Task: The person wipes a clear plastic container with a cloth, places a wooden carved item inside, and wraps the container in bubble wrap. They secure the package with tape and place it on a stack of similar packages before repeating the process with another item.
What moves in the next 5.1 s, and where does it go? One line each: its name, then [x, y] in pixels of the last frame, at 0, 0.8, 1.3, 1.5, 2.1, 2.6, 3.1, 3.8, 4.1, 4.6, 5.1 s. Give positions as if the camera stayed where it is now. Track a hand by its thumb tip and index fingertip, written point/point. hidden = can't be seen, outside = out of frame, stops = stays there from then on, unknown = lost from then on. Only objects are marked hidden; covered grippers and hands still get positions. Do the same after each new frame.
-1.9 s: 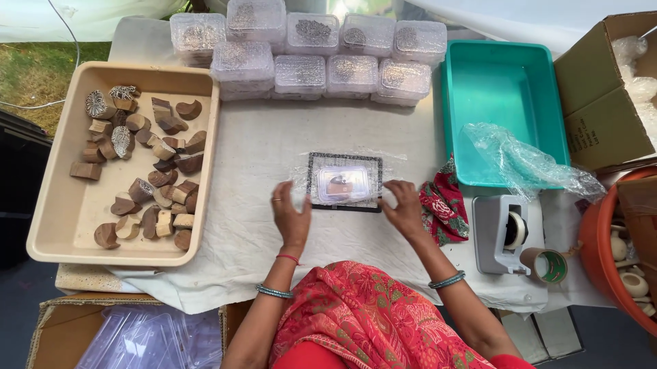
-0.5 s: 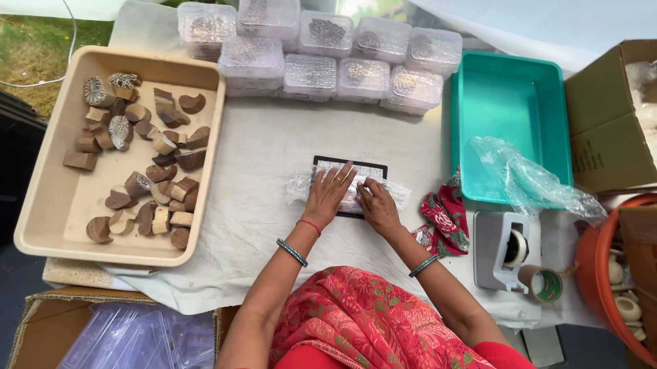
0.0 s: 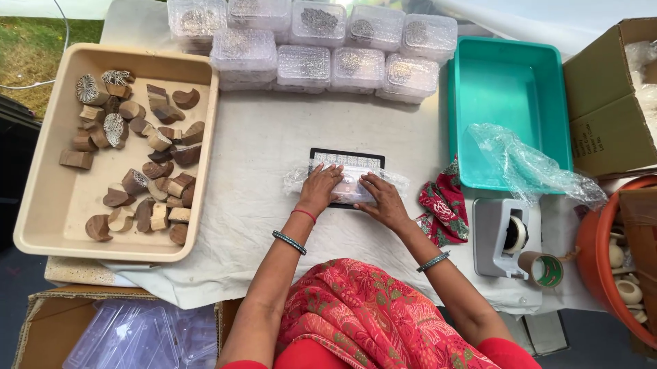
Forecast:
left hand: [336, 198]/[342, 175] [336, 199]/[341, 180] [336, 199]/[342, 180] [337, 199]/[343, 182] [334, 209]/[339, 165] [318, 186]/[318, 173] [333, 201]/[336, 182] [332, 198]/[335, 180] stops
right hand: [356, 206]/[360, 180] [371, 193]/[382, 177] [352, 210]/[359, 180] [339, 211]/[346, 172] [339, 207]/[344, 173] [338, 207]/[344, 173] [343, 207]/[344, 174] [390, 182]/[391, 173] [456, 244]/[457, 240] [508, 260]/[505, 259] [520, 262]/[519, 261]

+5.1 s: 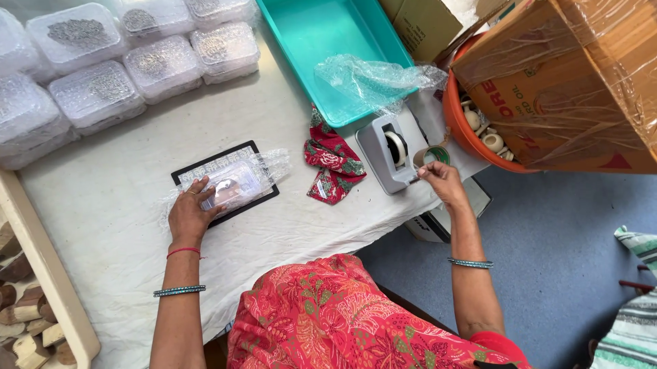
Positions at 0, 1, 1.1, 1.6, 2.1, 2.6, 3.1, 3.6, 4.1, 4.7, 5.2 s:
strip of clear tape: [412, 172] [433, 200] [432, 207] [249, 179] [235, 182] [246, 185] [243, 187] [239, 190] [244, 194] [247, 196] hidden
left hand: [225, 211]/[215, 190] [229, 205]/[217, 185] [228, 206]/[218, 186] [238, 207]/[226, 187] [239, 210]/[230, 190] [234, 210]/[229, 183] [238, 210]/[229, 182] [248, 207]/[228, 181] [246, 203]/[232, 179] stops
right hand: [419, 172]/[419, 170] [432, 203]/[444, 210] [430, 207]/[444, 210] [253, 179]/[260, 185] [237, 177]/[252, 187] [248, 183]/[258, 188] [245, 186]/[254, 187] [244, 188]/[251, 189] [249, 189]/[254, 191] [255, 191]/[261, 195] [256, 196]/[272, 193]

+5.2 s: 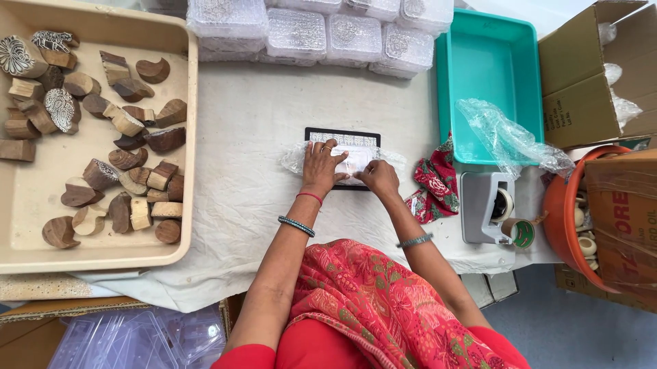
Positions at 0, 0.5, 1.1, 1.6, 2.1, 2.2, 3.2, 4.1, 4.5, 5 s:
strip of clear tape: hidden hidden [490, 230] [499, 232] [481, 248] [498, 250] [345, 169] [346, 162] hidden hidden
left hand: [347, 178]/[347, 154] [342, 183]/[342, 151] [339, 179]/[345, 155] [338, 180]/[344, 153] [339, 179]/[343, 153] [341, 182]/[346, 157] [343, 183]/[348, 159] [339, 190]/[347, 161] [337, 188]/[342, 161] [280, 163]/[269, 154]
right hand: [355, 176]/[369, 181] [449, 217]/[450, 221] [500, 231]/[499, 229] [505, 235]/[505, 234] [487, 244]/[485, 247] [501, 259]/[506, 256] [349, 182]/[354, 181] [354, 177]/[351, 170] [373, 135]/[384, 138] [371, 185]/[376, 174]

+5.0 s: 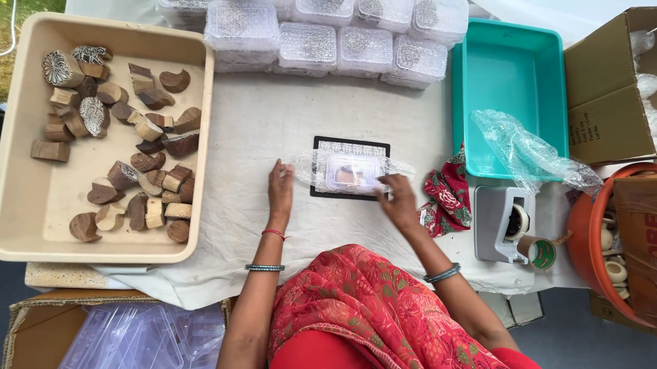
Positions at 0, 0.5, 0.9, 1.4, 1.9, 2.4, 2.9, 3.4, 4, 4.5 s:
left hand: [286, 165]/[276, 157] [294, 167]/[271, 148] [291, 171]/[297, 162] [292, 173]/[300, 163] [310, 168]/[315, 161] [335, 165]/[332, 156] [333, 167]/[340, 157] [339, 183]/[340, 158] [336, 189]/[341, 176] [337, 178]/[339, 174]
right hand: [374, 190]/[379, 179] [336, 195]/[336, 168] [316, 187]/[316, 151] [322, 190]/[320, 184] [346, 183]/[349, 170] [353, 180]/[349, 159] [353, 170]/[354, 161] [357, 168]/[358, 163] stops

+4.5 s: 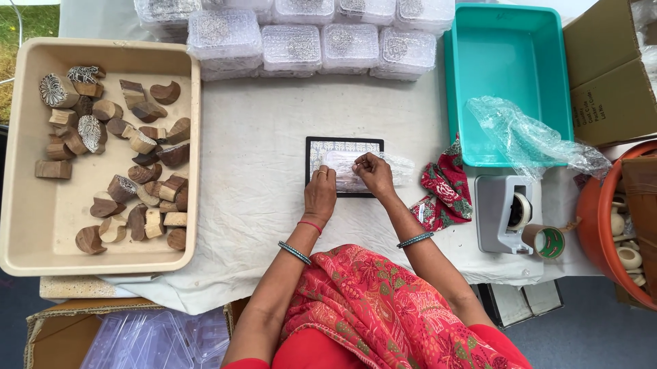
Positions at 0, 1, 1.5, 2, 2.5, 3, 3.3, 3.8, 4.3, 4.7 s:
left hand: [331, 180]/[333, 176] [332, 178]/[342, 167] [331, 179]/[347, 160] stops
right hand: [354, 166]/[357, 165] [361, 172]/[358, 163] [358, 171]/[355, 162] [377, 195]/[375, 185] [391, 170]/[402, 144] [394, 179]/[414, 140] [392, 169]/[400, 156] [396, 168]/[400, 151] [372, 166]/[373, 148] [367, 177]/[365, 155]

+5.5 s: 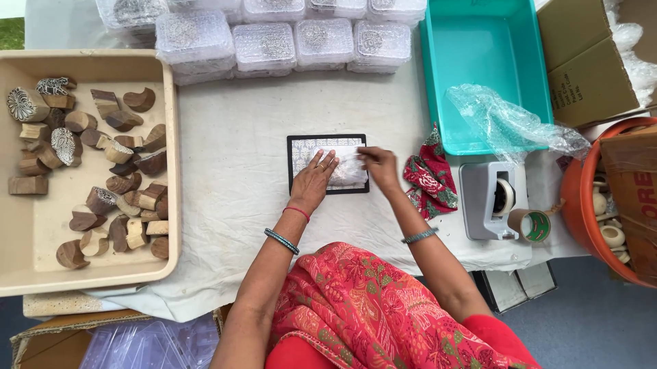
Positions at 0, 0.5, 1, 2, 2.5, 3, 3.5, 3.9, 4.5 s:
left hand: [316, 176]/[337, 158] [322, 175]/[337, 159] [325, 183]/[319, 173] [324, 169]/[330, 158] [319, 171]/[334, 153] [321, 169]/[335, 151] [314, 170]/[331, 155] stops
right hand: [365, 155]/[358, 149] [351, 171]/[348, 154] [344, 175]/[338, 156] [343, 174]/[338, 157] [341, 174]/[336, 157] [344, 184]/[340, 167] [398, 192]/[399, 180] [522, 229]/[522, 225] [496, 219]/[496, 219]

